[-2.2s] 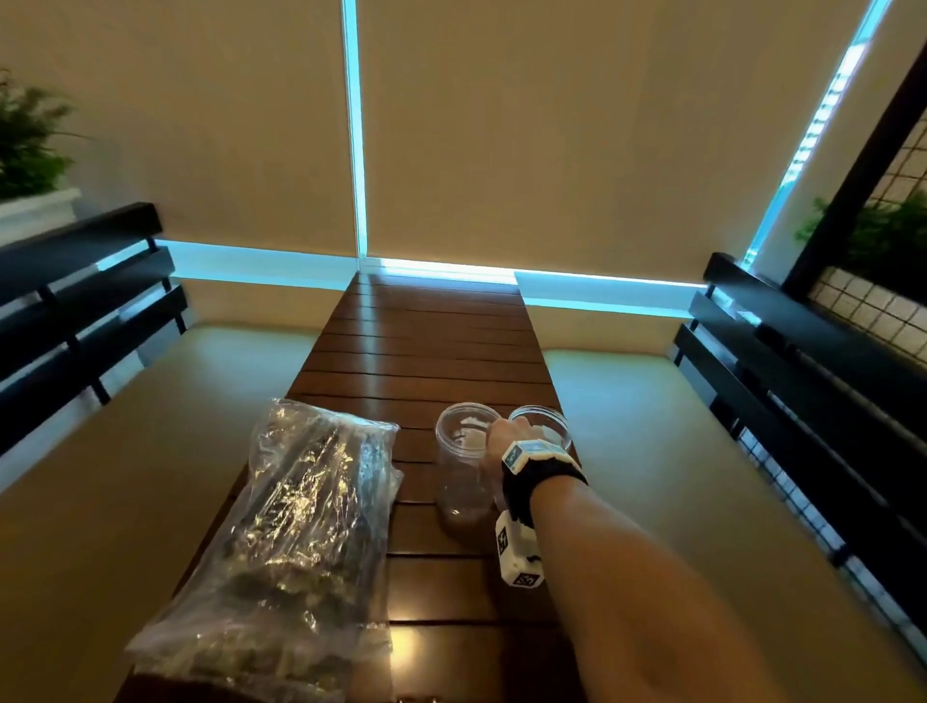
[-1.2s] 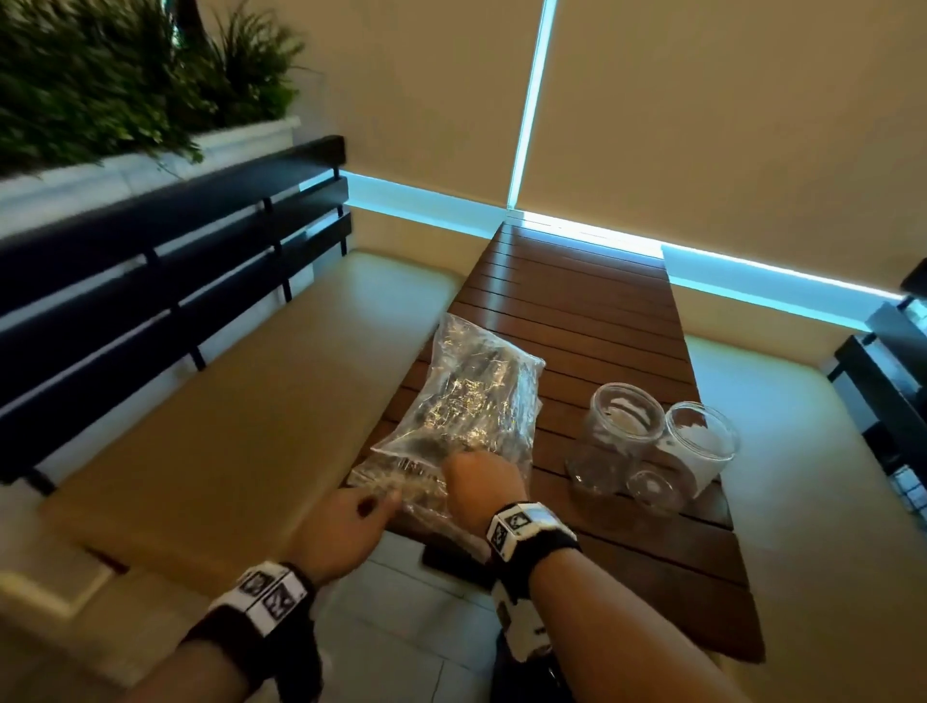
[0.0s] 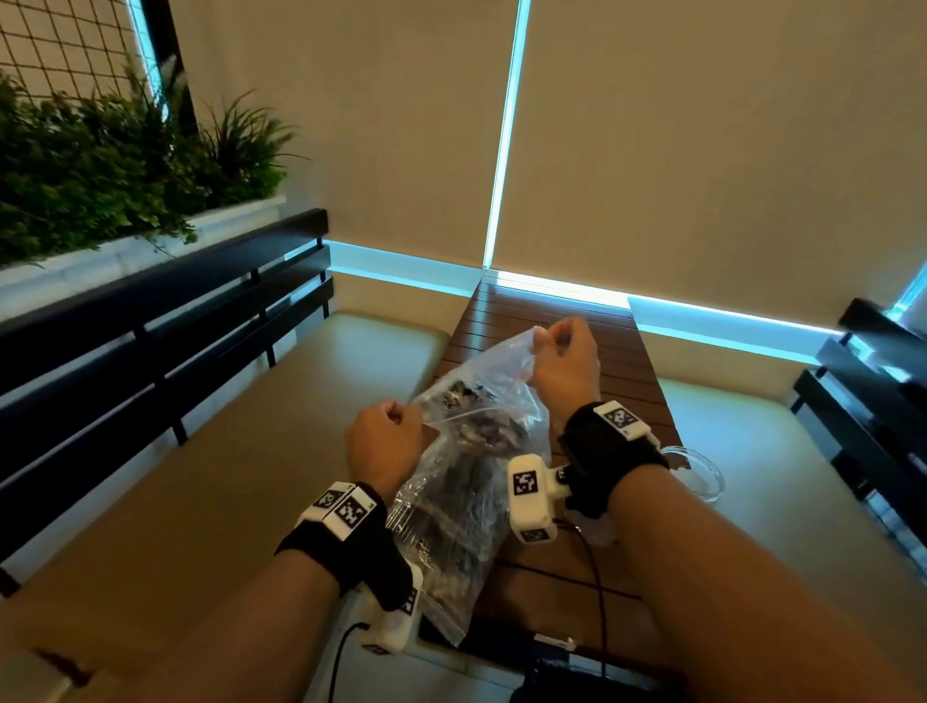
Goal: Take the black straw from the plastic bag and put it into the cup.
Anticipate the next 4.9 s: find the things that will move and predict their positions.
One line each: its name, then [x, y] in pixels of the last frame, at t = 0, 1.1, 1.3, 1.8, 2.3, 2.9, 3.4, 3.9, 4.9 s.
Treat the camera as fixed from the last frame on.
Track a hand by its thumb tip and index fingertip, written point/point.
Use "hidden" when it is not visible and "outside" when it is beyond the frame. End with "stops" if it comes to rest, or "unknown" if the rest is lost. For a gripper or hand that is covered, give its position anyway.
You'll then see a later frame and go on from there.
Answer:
clear zip bag of black straws: [475, 420] [470, 386] [467, 408] [469, 430] [476, 417] [486, 422] [506, 400] [524, 376] [505, 406]
left hand: [414, 404]/[418, 423] [448, 425]/[436, 405] [443, 433]/[445, 413] [457, 467]/[466, 417] [437, 419]/[429, 400] [462, 428]/[449, 406] [479, 406]/[467, 385] [505, 408]/[494, 390] [488, 384]/[491, 366]
right hand: [542, 329]/[545, 341] [490, 359]/[487, 368] [486, 389]/[494, 395] [504, 454]/[504, 448] [510, 399]/[519, 412] [506, 433]/[509, 428] [535, 387]/[547, 386] [565, 355]/[549, 351] [519, 415]/[516, 410]

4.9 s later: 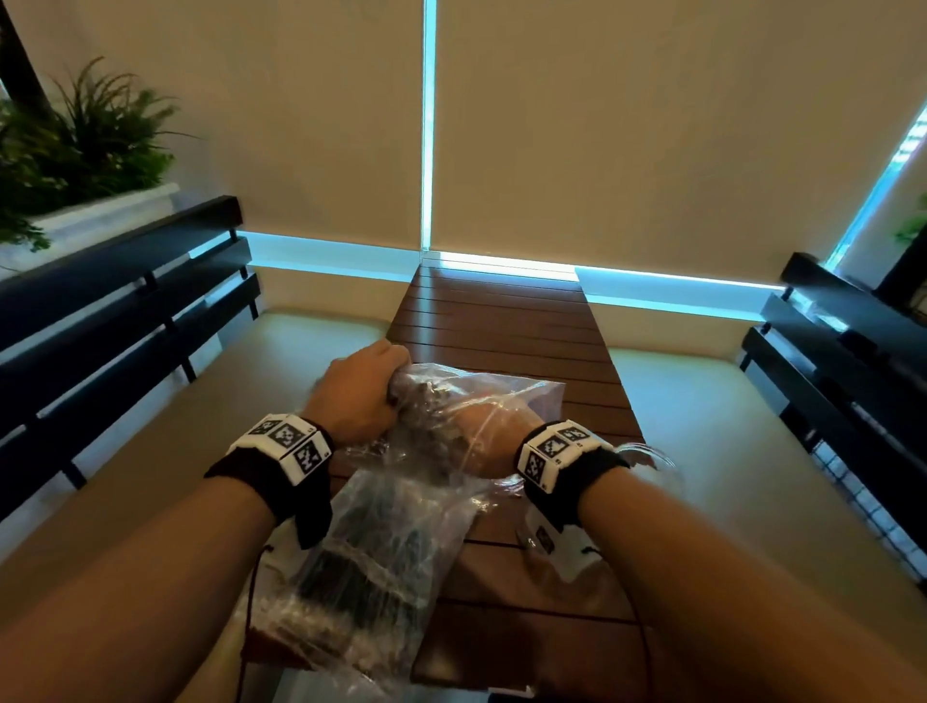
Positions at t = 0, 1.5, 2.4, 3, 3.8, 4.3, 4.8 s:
clear zip bag of black straws: [435, 420] [441, 397] [445, 376] [462, 385] [445, 375] [432, 391] [437, 403]
bundle of wrapped black straws: hidden [484, 345] [668, 323] [550, 434] hidden hidden hidden
left hand: [405, 402]/[406, 380] [451, 399]/[450, 377] [427, 389]/[425, 369] [452, 407]/[444, 364] [442, 379]/[427, 370] [438, 394]/[435, 370] [441, 399]/[443, 381]
right hand: [443, 438]/[443, 428] [432, 351]/[451, 350] [644, 293]/[651, 291] [524, 435]/[546, 432] [484, 375]/[478, 376] [434, 394]/[435, 387] [475, 432]/[451, 404]

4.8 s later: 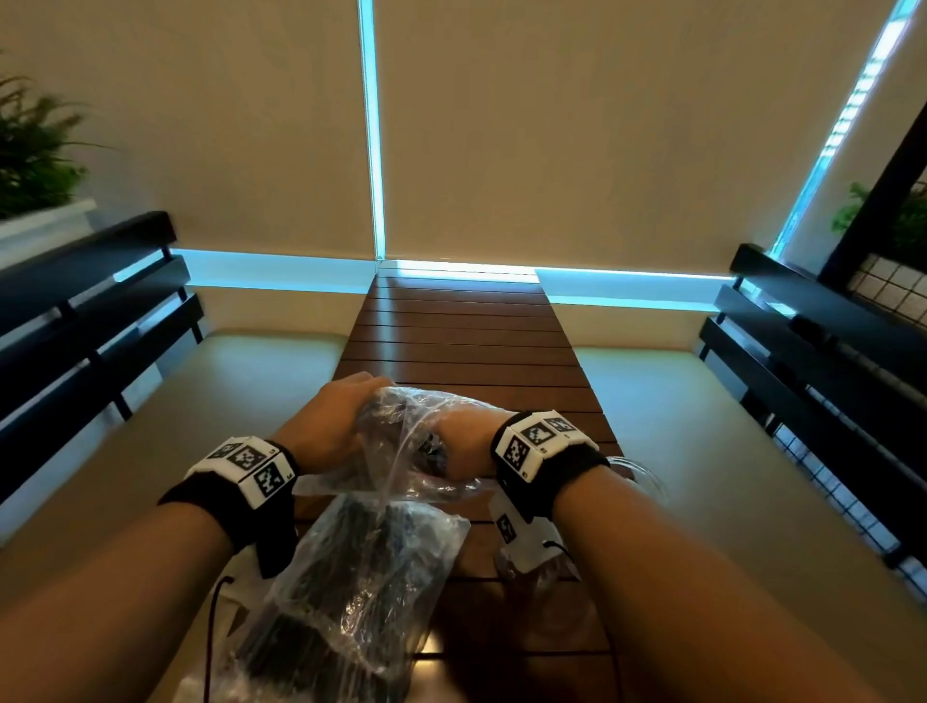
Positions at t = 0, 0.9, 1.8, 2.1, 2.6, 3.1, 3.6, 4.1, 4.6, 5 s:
clear zip bag of black straws: [394, 439] [366, 406] [380, 402] [382, 394] [414, 482] [367, 442] stops
bundle of wrapped black straws: hidden [407, 366] [436, 326] [489, 288] [584, 272] [548, 280] [558, 278] [566, 207] [559, 304] [589, 389]
left hand: [399, 432]/[400, 410] [372, 382]/[369, 368] [388, 372]/[390, 364] [381, 369]/[384, 356] [386, 480]/[415, 419] [583, 324]/[577, 266] [580, 309]/[573, 296] [635, 236]/[589, 222] [609, 327]/[585, 320] [621, 458]/[610, 401]
right hand: [441, 466]/[412, 434] [386, 388]/[400, 341] [413, 275]/[444, 285] [513, 151]/[541, 187] [644, 126]/[669, 154] [577, 161]/[592, 195] [626, 147]/[572, 157] [587, 279]/[504, 324] [641, 285]/[628, 216] [581, 308]/[598, 317]

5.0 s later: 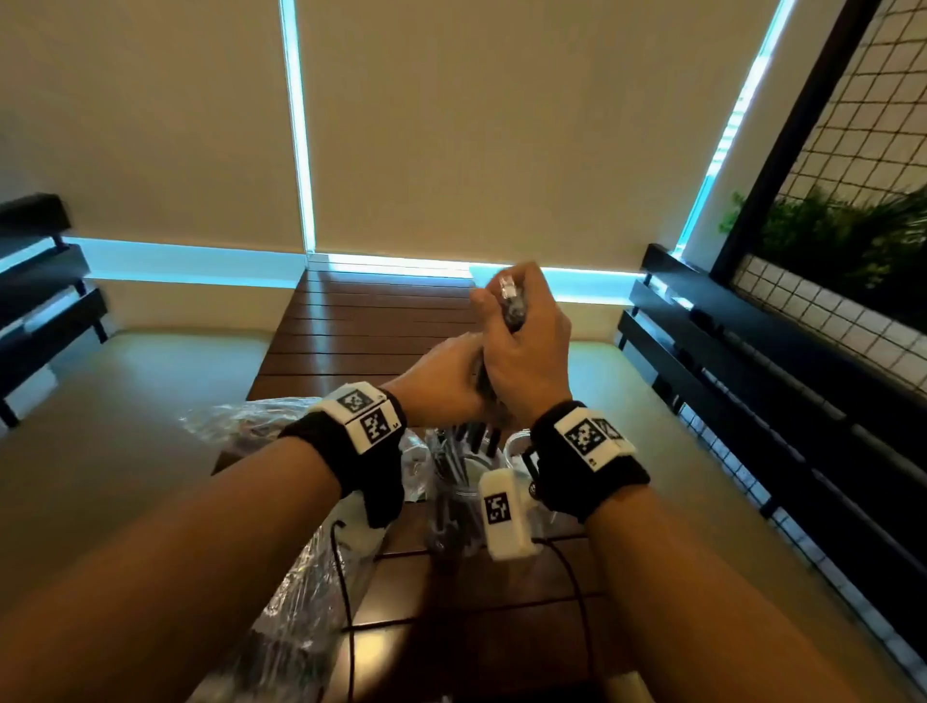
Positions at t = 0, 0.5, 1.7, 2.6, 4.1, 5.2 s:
clear zip bag of black straws: [268, 425] [268, 425] [268, 425] [271, 444] [283, 452] [288, 425]
bundle of wrapped black straws: [495, 362] [458, 431] [452, 422] stops
left hand: [521, 420]/[514, 372] [449, 490]/[443, 436] [395, 466]/[365, 412] [292, 401]/[288, 413] [299, 423]/[299, 423] [378, 445]/[370, 419]
right hand: [480, 285]/[495, 294] [455, 385]/[465, 396] [390, 358]/[396, 366] [302, 457]/[313, 454] [311, 470]/[318, 461] [354, 443]/[369, 409]

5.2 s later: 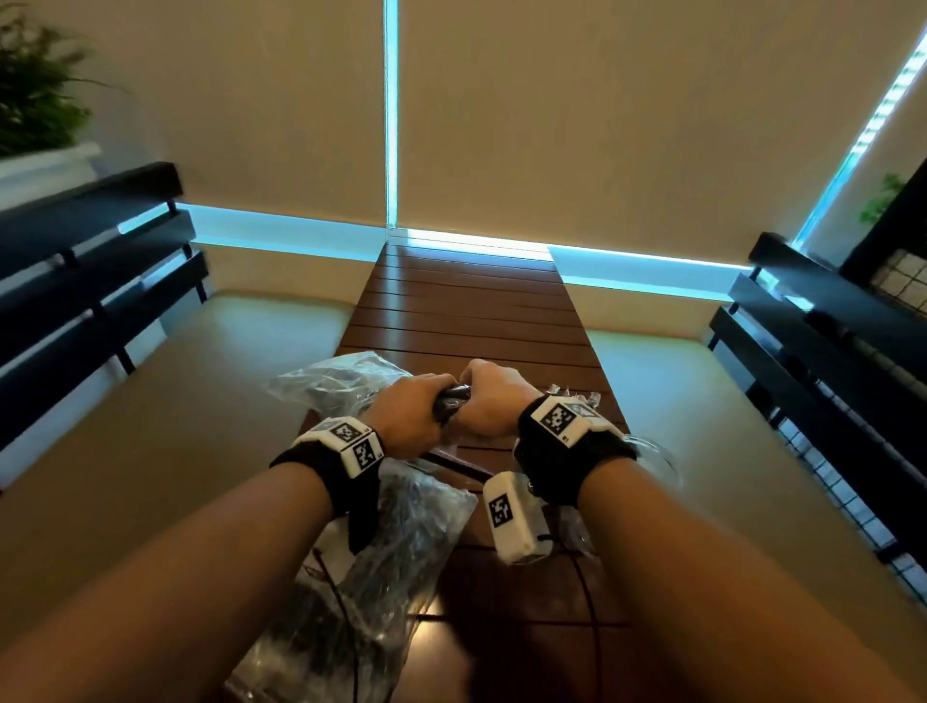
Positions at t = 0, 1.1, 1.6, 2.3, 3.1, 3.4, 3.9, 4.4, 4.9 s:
thick bundle of wrapped black straws: [449, 403] [395, 381] [420, 363] [410, 313] [417, 295] [430, 275] [471, 292] [456, 326] [416, 345]
single wrapped black straw: [456, 465] [396, 445] [450, 356] hidden hidden hidden hidden hidden hidden
left hand: [469, 435]/[460, 406] [404, 407]/[398, 399] [436, 416]/[445, 377] [444, 291]/[440, 292] [459, 278]/[433, 257] [473, 276]/[463, 267] [502, 318]/[492, 297] [471, 360]/[477, 317] [478, 346]/[480, 330]
right hand: [446, 432]/[462, 396] [415, 458]/[426, 449] [435, 370]/[440, 379] [384, 432]/[434, 375] [450, 360]/[410, 367] [520, 339]/[453, 346] [437, 325]/[393, 336] [529, 117]/[472, 157] [493, 226]/[468, 241]

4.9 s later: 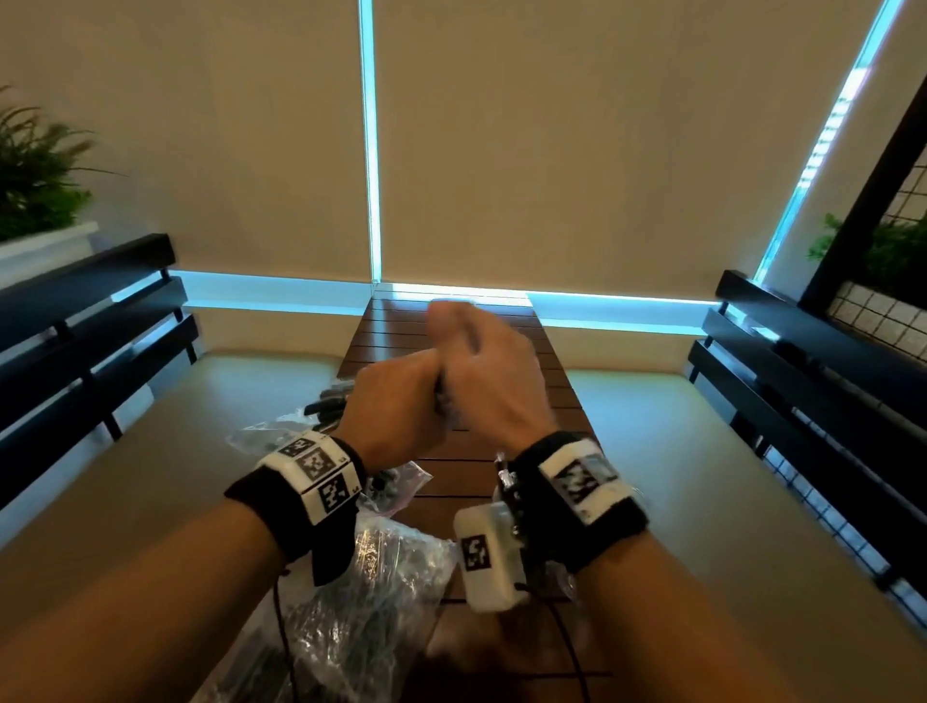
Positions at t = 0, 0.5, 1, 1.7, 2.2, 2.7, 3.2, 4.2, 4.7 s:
thick bundle of wrapped black straws: [391, 403] [468, 361] [520, 386] [504, 395] [512, 409] [503, 469] [486, 483] [495, 499] [499, 496]
left hand: [449, 400]/[450, 385] [477, 392]/[476, 373] [548, 390]/[531, 380] [537, 378]/[520, 368] [544, 411]/[529, 402] [524, 470]/[526, 462] [508, 493]/[517, 478] [471, 482]/[470, 466] [441, 504]/[435, 510]
right hand: [447, 301]/[432, 310] [509, 438]/[547, 374] [485, 485]/[530, 437] [491, 484]/[532, 423] [496, 502]/[531, 448] [497, 484]/[547, 403] [481, 442]/[478, 446] [481, 456]/[483, 475] [495, 448]/[490, 453]

